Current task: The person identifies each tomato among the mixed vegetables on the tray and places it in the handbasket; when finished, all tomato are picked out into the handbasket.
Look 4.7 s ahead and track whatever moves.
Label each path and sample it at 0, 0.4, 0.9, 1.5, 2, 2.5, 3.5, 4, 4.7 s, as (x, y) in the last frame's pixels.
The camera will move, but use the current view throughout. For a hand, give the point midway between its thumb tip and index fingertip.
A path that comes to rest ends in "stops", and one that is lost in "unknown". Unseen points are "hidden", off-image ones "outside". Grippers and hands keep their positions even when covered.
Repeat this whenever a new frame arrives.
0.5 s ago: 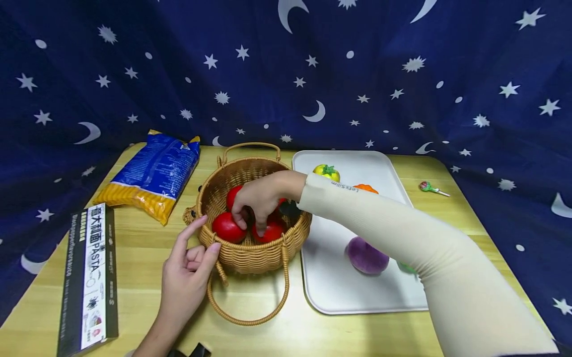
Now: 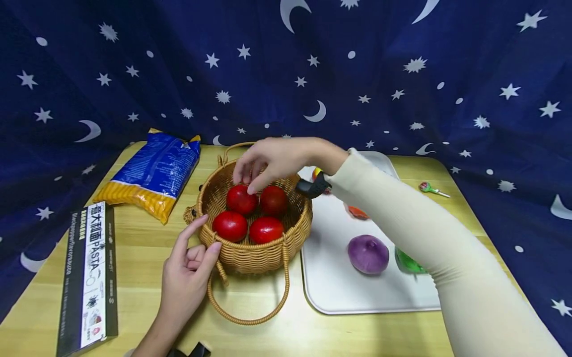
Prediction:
red and yellow tomato with green stem: (323, 178) (323, 178) (323, 178) (327, 180) (328, 178) (319, 165) (296, 164) (263, 184) (247, 205)
right hand: (249, 190) (299, 146) (321, 162) (327, 176) (328, 173) (321, 161) (295, 163) (260, 186) (245, 208)

